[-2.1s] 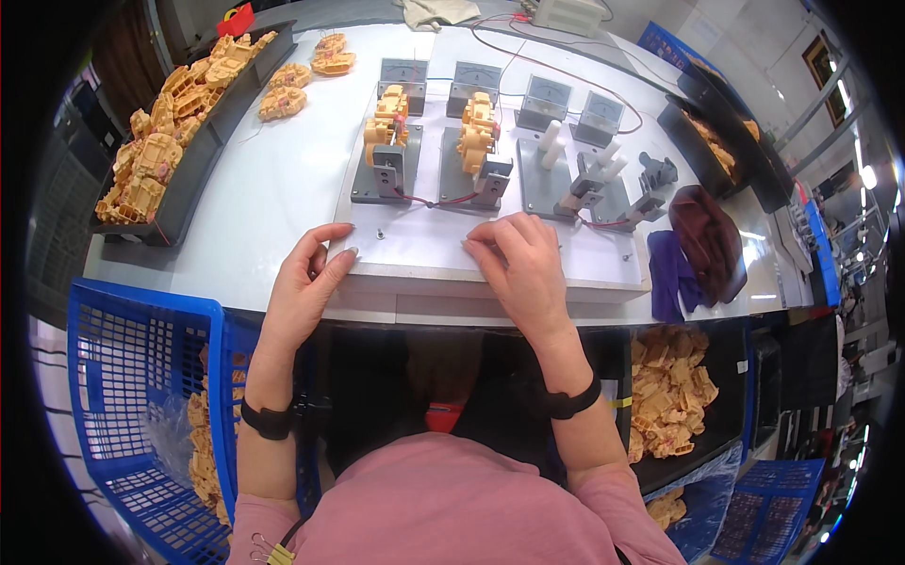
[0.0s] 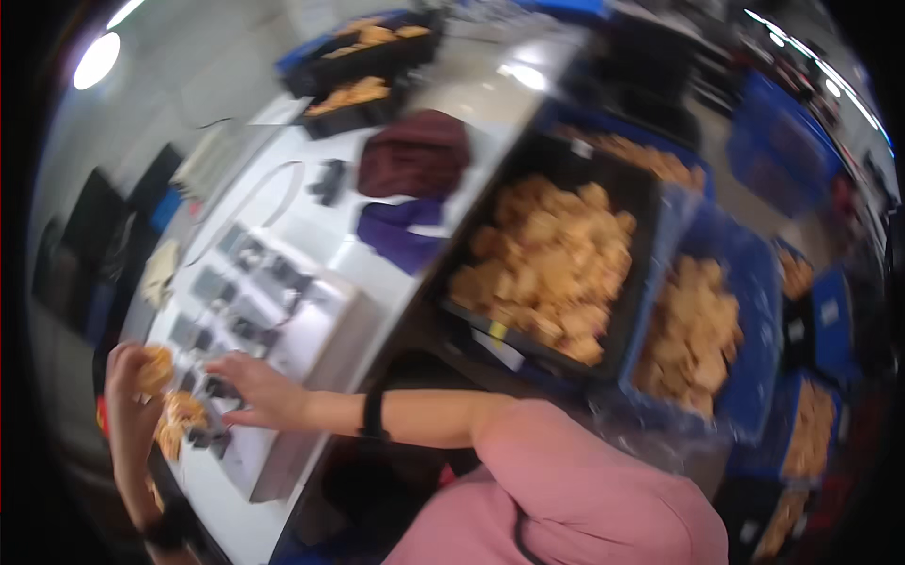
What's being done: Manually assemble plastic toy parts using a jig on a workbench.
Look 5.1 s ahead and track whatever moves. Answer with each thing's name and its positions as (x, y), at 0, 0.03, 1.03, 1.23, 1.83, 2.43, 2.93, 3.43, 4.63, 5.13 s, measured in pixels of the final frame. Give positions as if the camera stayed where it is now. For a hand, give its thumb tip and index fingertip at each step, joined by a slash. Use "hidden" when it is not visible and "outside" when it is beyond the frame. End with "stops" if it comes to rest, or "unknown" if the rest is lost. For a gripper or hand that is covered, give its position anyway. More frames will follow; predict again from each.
left hand: (161, 392)/(151, 363) (155, 405)/(141, 372) (237, 468)/(225, 456) (244, 469)/(237, 458) stops
right hand: (233, 421)/(208, 370) (230, 425)/(201, 364) (483, 223)/(478, 214) (268, 433)/(259, 423) (244, 446)/(245, 441) stops

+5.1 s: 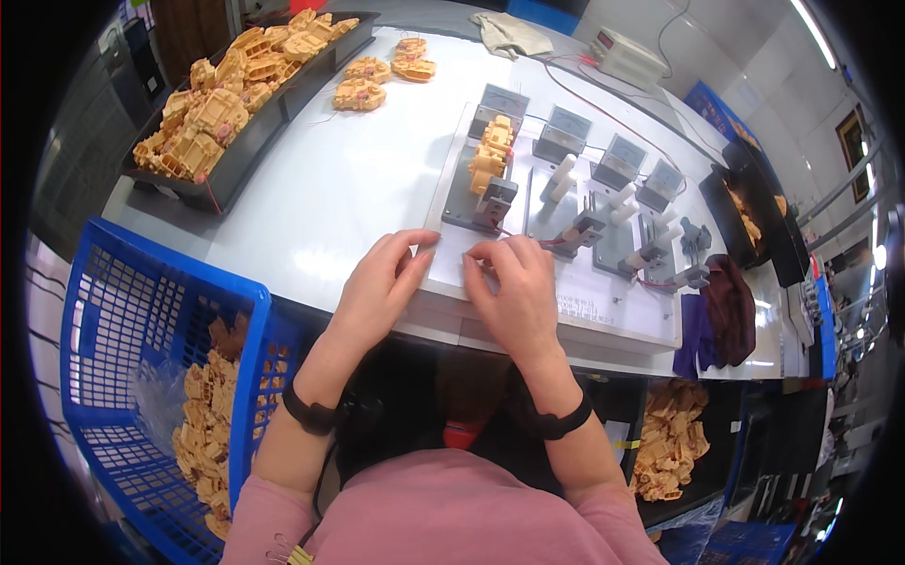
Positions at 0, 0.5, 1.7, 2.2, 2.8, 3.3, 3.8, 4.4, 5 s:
yellow plastic toy gearbox: (491, 153) (491, 153) (491, 153) (491, 153) (476, 143) (301, 127) (286, 182) (318, 119) (318, 119)
left hand: (424, 257)/(431, 239) (427, 258)/(432, 240) (435, 254)/(437, 236) (433, 179)/(435, 152) (500, 150)/(464, 116) (293, 102)/(301, 112) (291, 159)/(301, 168) (154, 249)/(171, 241) (255, 402)/(228, 379)
right hand: (472, 264)/(480, 262) (475, 261)/(482, 259) (482, 255)/(488, 252) (476, 232)/(513, 194) (454, 254)/(473, 213) (468, 262)/(492, 214) (480, 262)/(505, 214) (527, 233)/(548, 188) (535, 228)/(556, 190)

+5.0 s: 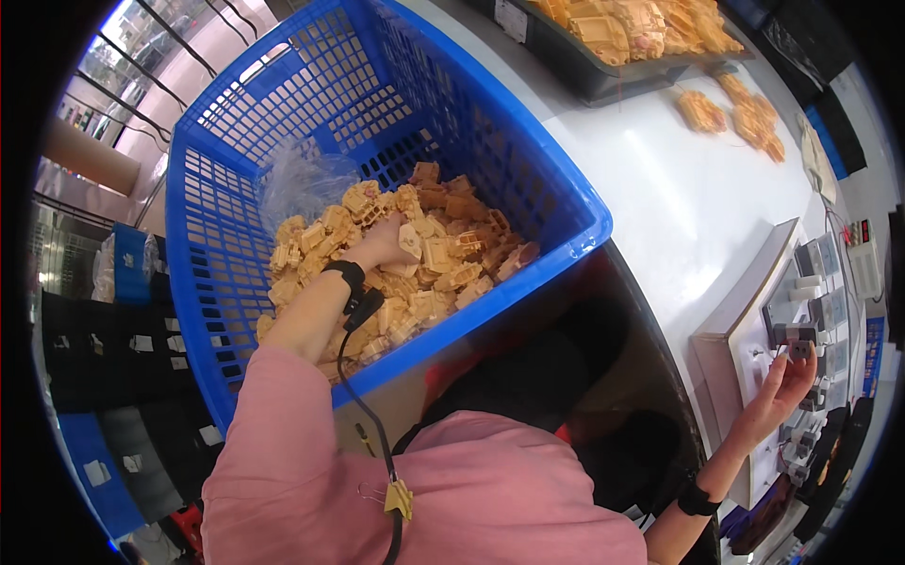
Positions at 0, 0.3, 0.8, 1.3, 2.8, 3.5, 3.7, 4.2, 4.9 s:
yellow plastic toy gearbox: (409, 242) (397, 189) (761, 177) (815, 238) (810, 292) stops
yellow plastic toy gearbox: hidden hidden hidden hidden hidden (404, 160) (604, 103) (824, 292) (843, 314)
left hand: (416, 263)/(401, 222) (409, 212)/(391, 173) (750, 221)/(781, 136) (800, 239)/(826, 229) (350, 262)/(346, 233) (381, 175)/(401, 143) (545, 54)/(619, 59) (838, 221)/(839, 263) (830, 307)/(846, 302)
right hand: (784, 360)/(809, 346) (779, 356)/(808, 340) (758, 351)/(784, 340) (762, 355)/(787, 338) (772, 351)/(774, 344) (786, 378)/(790, 370) (798, 424)/(807, 418) (785, 395)/(805, 390) (785, 406)/(796, 393)

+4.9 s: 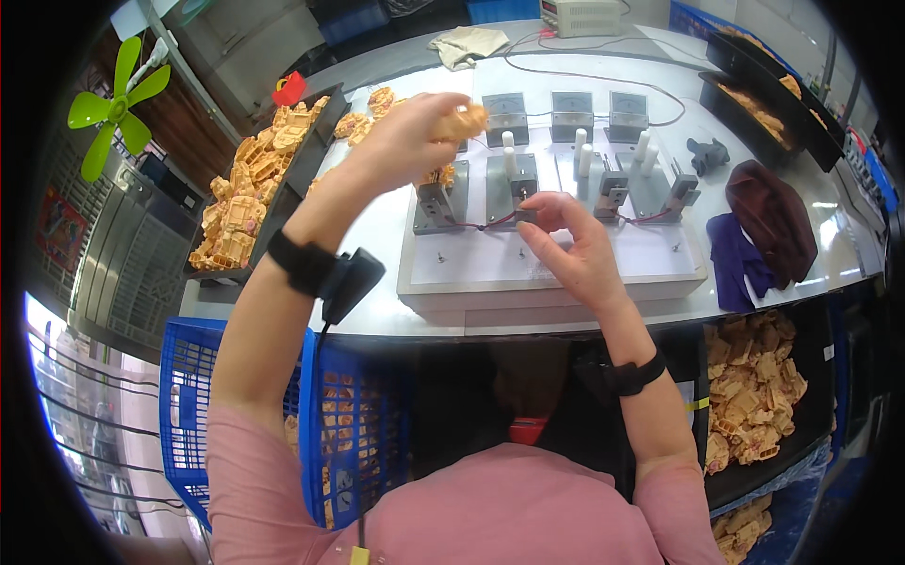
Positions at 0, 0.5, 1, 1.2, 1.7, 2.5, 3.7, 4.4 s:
yellow plastic toy gearbox: (461, 123) (510, 154) stops
yellow plastic toy gearbox: hidden hidden hidden hidden hidden (219, 369) (519, 98) (592, 172)
left hand: (448, 144)/(466, 110) (481, 155)/(520, 144) (399, 192)/(409, 120) (242, 330)/(232, 297) (329, 452)/(320, 443) (222, 393)/(220, 365) (505, 108)/(520, 80) (570, 166)/(623, 137)
right hand: (526, 231)/(527, 207) (518, 231)/(521, 208) (537, 213)/(540, 185) (537, 213)/(538, 189) (609, 180)/(613, 181) (625, 194)/(626, 178) (607, 228)/(608, 212) (613, 225)/(612, 207)

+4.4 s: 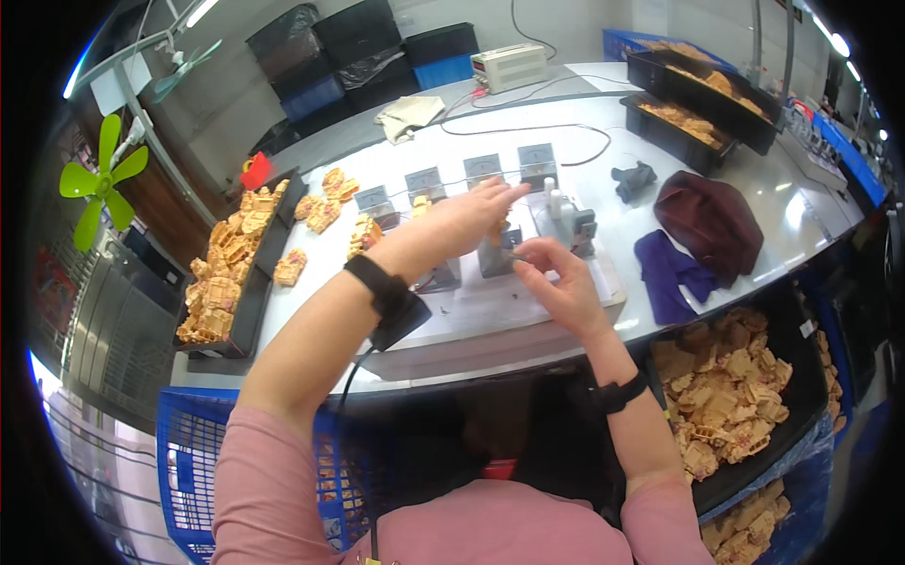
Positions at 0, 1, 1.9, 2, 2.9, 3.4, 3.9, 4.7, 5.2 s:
purple cloth: (670, 274) (670, 274) (569, 307) (572, 302) (548, 380) (513, 309) (336, 345) (369, 338) (373, 375)
left hand: (479, 225)/(523, 189) (431, 253)/(495, 257) (543, 246)/(562, 226) (541, 241)/(557, 216) (503, 433)/(513, 426) (482, 317)/(493, 276) (340, 319)/(348, 312) (373, 328)/(374, 311) (358, 337)/(367, 330)
right hand: (518, 269)/(517, 253) (636, 209)/(644, 195) (557, 273)/(568, 247) (554, 277)/(565, 244) (500, 350)/(489, 351) (508, 287)/(458, 280) (500, 301)/(495, 287) (463, 304)/(463, 299) (529, 293)/(526, 283)

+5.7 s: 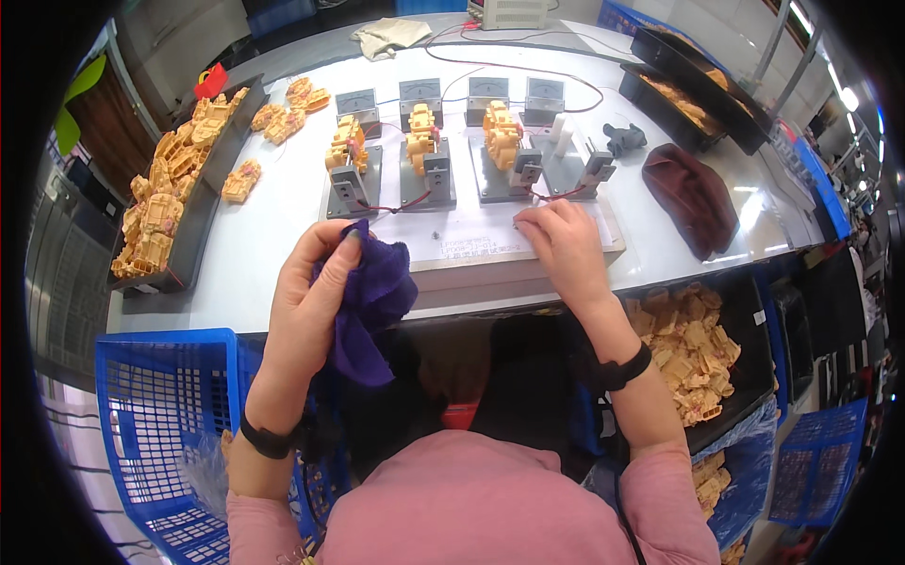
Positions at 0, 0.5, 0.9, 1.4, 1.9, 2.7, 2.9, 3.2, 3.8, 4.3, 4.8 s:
purple cloth: (371, 297) (368, 294) (470, 273) (458, 188) (681, 199) (655, 212) stops
left hand: (351, 241)/(363, 232) (342, 243)/(356, 230) (500, 271)/(505, 246) (435, 113)/(443, 92) (548, 200)/(554, 174) (665, 297)/(642, 210) (671, 295)/(657, 220) (659, 274)/(642, 243) (642, 270)/(626, 252) (657, 300)/(642, 273) (657, 298)/(645, 265)
right hand: (525, 228)/(527, 222) (526, 218)/(533, 213) (608, 33)/(579, 27) (460, 181)/(454, 134) (713, 121)/(725, 114) (716, 30)/(705, 24) (715, 37)/(693, 28) (729, 68)/(698, 49) (630, 36)/(657, 10) (724, 41)/(718, 25) (716, 36)/(714, 22)

